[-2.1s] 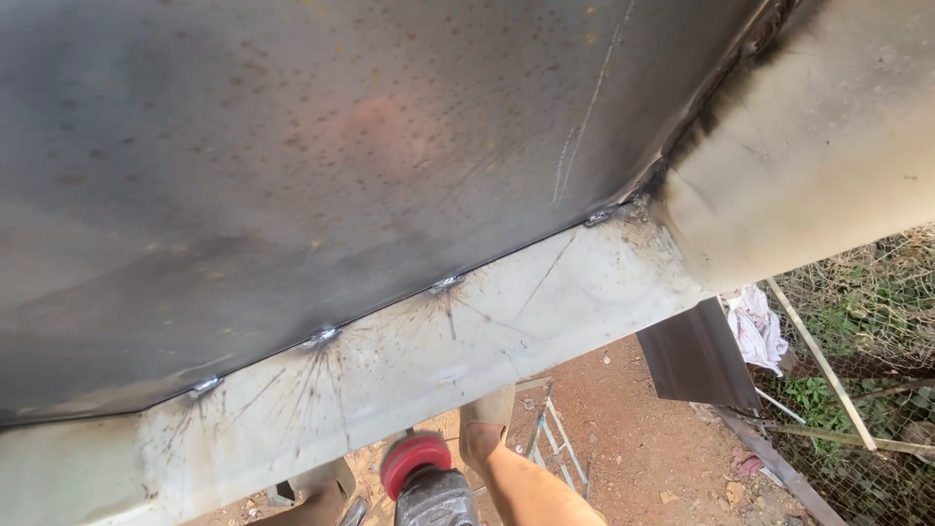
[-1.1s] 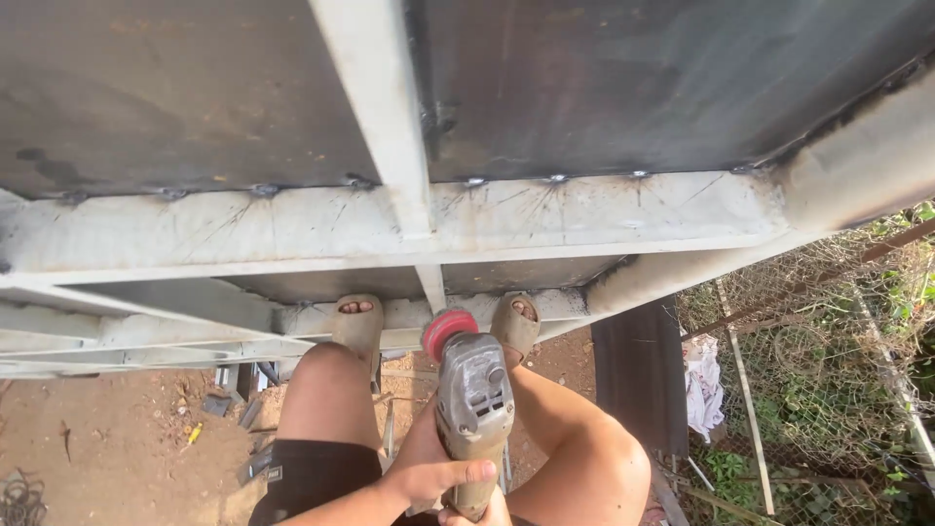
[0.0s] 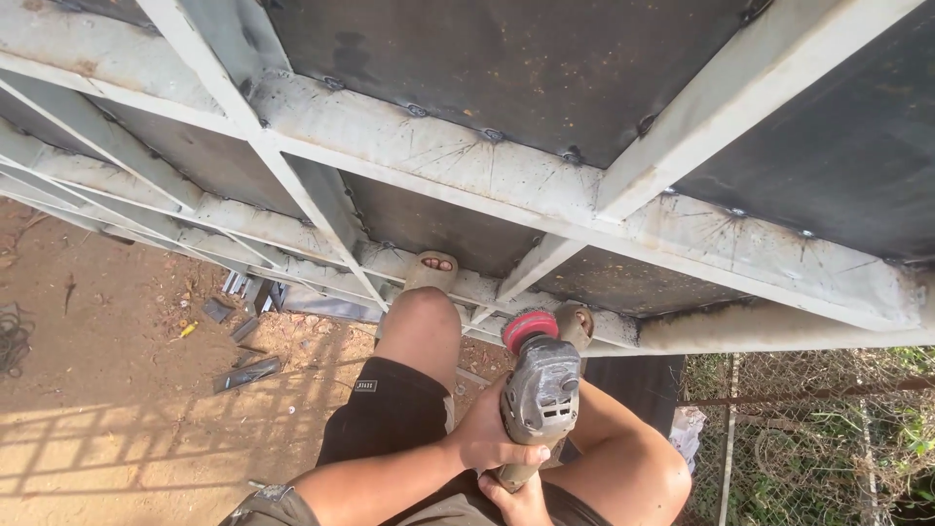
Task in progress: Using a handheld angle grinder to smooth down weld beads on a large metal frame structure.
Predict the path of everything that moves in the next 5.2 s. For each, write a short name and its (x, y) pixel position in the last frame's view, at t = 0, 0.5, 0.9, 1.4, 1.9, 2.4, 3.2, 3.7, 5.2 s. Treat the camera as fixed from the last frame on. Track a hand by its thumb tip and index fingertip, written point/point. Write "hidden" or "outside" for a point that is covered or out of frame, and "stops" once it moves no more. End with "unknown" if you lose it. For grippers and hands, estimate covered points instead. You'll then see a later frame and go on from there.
angle grinder with red wire cup brush: (536, 402) (508, 395) (478, 396) (469, 420) (467, 421) (441, 406) (347, 374) (297, 368) hidden
left hand: (542, 450)/(543, 380) (525, 448)/(524, 383) (519, 452)/(489, 380) (520, 469)/(479, 393) (506, 474)/(477, 398) (479, 466)/(462, 393) (382, 428)/(362, 355) (324, 422)/(313, 334) unknown
right hand: (482, 478)/(498, 440) (741, 278)/(714, 264) (714, 240)/(705, 252) (690, 239)/(693, 245) (719, 243)/(709, 260) (724, 247)/(717, 261) (720, 242)/(720, 235) (719, 243)/(717, 237) (696, 204)/(656, 231)

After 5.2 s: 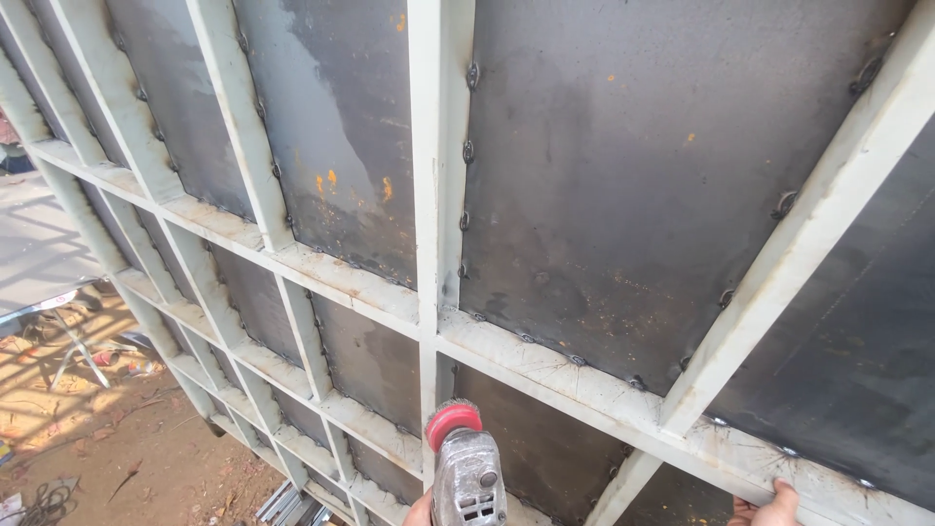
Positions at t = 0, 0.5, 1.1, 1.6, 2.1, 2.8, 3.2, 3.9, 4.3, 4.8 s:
angle grinder with red wire cup brush: hidden hidden (427, 440) (403, 426) (422, 422) (499, 310) (539, 222) (561, 81) (598, 77) (554, 77)
right hand: (778, 477)/(743, 501) (781, 479)/(800, 501) (804, 493)/(806, 514) (803, 497)/(799, 509) (805, 499)/(797, 508) unknown

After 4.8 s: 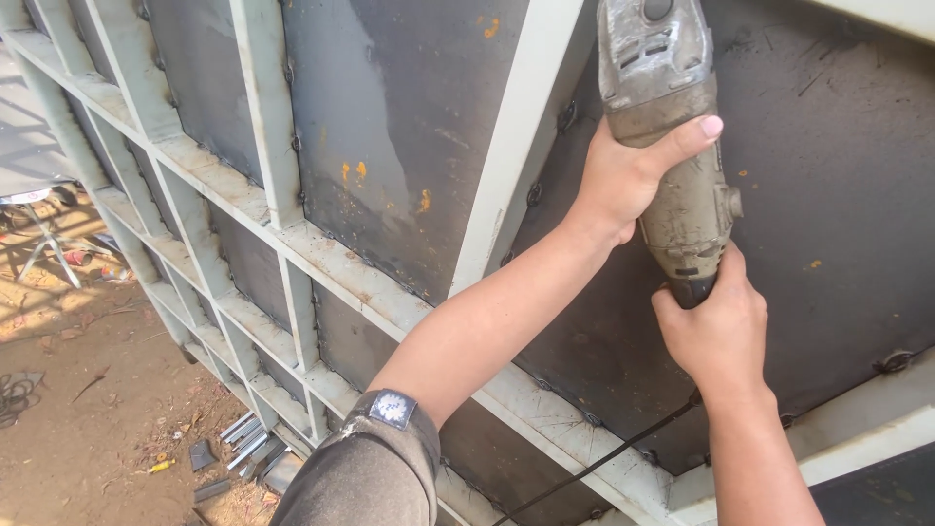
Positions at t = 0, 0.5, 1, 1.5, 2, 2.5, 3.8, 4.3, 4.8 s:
angle grinder with red wire cup brush: (669, 143) (682, 143) (706, 150) (795, 191) (878, 277) (873, 380) (907, 394) (848, 422) (783, 451)
left hand: (715, 127)/(697, 103) (727, 129)/(708, 109) (754, 146)/(734, 123) (853, 214)/(827, 199) (892, 277)/(855, 202) (914, 298)/(915, 254) outside/(890, 345) (857, 482)/(811, 390) (782, 503)/(753, 416)
right hand: (668, 290)/(718, 243) (686, 292)/(735, 248) (693, 304)/(745, 260) (724, 340)/(773, 333) (753, 369)/(816, 351) (762, 373)/(830, 368) (730, 425)/(762, 420) (669, 435)/(698, 432) (625, 445)/(652, 444)

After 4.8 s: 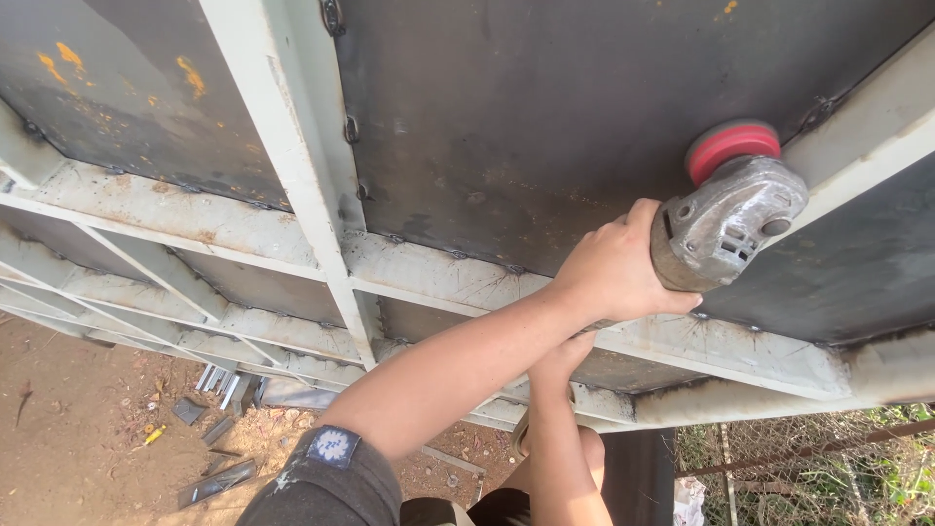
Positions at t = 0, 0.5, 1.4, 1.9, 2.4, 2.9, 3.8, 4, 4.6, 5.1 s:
angle grinder with red wire cup brush: (694, 245) (708, 223) (659, 274) (609, 309) (578, 355) (602, 371) (585, 377) (558, 372) (542, 365) (525, 357)
left hand: (698, 302)/(663, 219) (698, 284)/(675, 190) (656, 326)/(630, 247) (609, 357)/(585, 287) (609, 372)/(571, 321) (611, 343)/(595, 325) (592, 317)/(599, 328) (563, 314)/(570, 319) (546, 309)/(548, 311) (527, 307)/(527, 308)
right hand: (547, 290)/(572, 279) (525, 277)/(547, 267) (516, 326)/(534, 318) (485, 355)/(503, 345) (492, 422)/(510, 413) (565, 473)/(575, 463) (589, 464)/(570, 466) (562, 460)/(548, 456) (557, 458)/(542, 454) (535, 447)/(525, 434)

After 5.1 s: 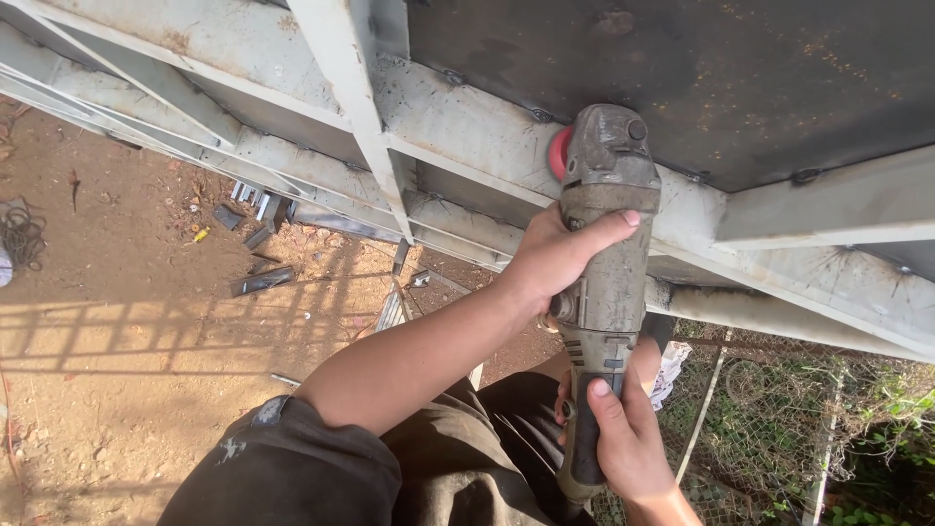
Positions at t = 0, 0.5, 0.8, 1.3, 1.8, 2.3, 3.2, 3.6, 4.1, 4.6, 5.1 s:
angle grinder with red wire cup brush: (605, 278) (546, 248) (598, 270) (604, 273) (541, 235) (499, 207) (479, 189) (489, 162) (538, 114) (517, 94) (532, 53)
left hand: (636, 223)/(623, 212) (568, 194)/(555, 180) (630, 229)/(620, 207) (633, 223)/(632, 212) (550, 183)/(543, 167) (496, 145)/(489, 139) (479, 120)/(456, 122) (510, 116)/(471, 92) (561, 148)/(534, 79) (546, 107)/(511, 58) (583, 65)/(539, 11)
right hand: (593, 380)/(579, 355) (546, 355)/(542, 318) (581, 383)/(580, 365) (602, 374)/(594, 368) (551, 337)/(549, 323) (520, 301)/(520, 294) (505, 298)/(512, 276) (519, 289)/(525, 266) (559, 243)/(617, 175) (570, 214)/(614, 139) (588, 190)/(642, 102)

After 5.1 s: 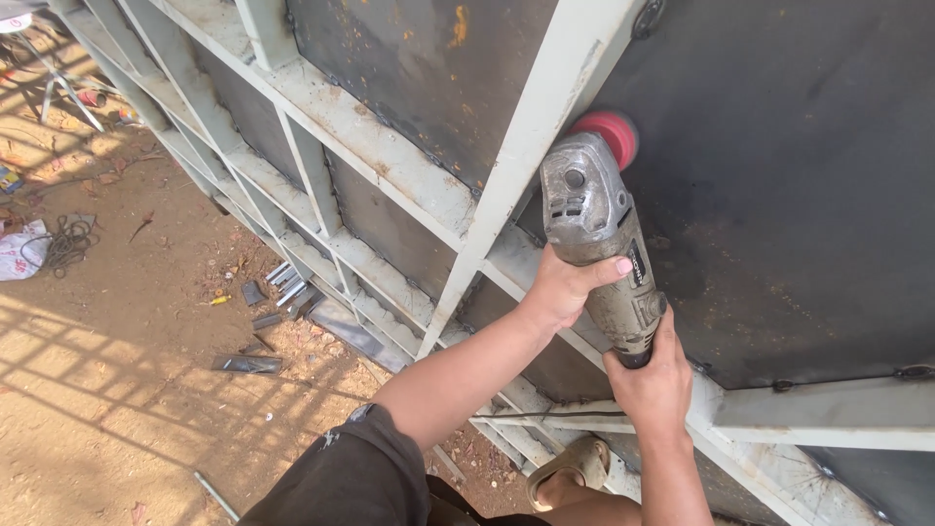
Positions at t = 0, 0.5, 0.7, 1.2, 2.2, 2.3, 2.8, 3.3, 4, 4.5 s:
angle grinder with red wire cup brush: (602, 245) (655, 189) (695, 157) (823, 58) outside outside outside outside outside (642, 197)
left hand: (639, 258)/(615, 224) (705, 211)/(667, 162) (738, 184)/(720, 135) (933, 53)/(890, 17) outside outside outside outside outside (684, 215)/(668, 173)
right hand: (617, 352)/(668, 300) (651, 316)/(720, 253) (667, 302)/(730, 243) (741, 254)/(837, 168) (755, 222)/(856, 136) (782, 202)/(901, 104) (776, 214)/(909, 115) (780, 204)/(894, 119) (756, 225)/(868, 145) (623, 316)/(696, 269)

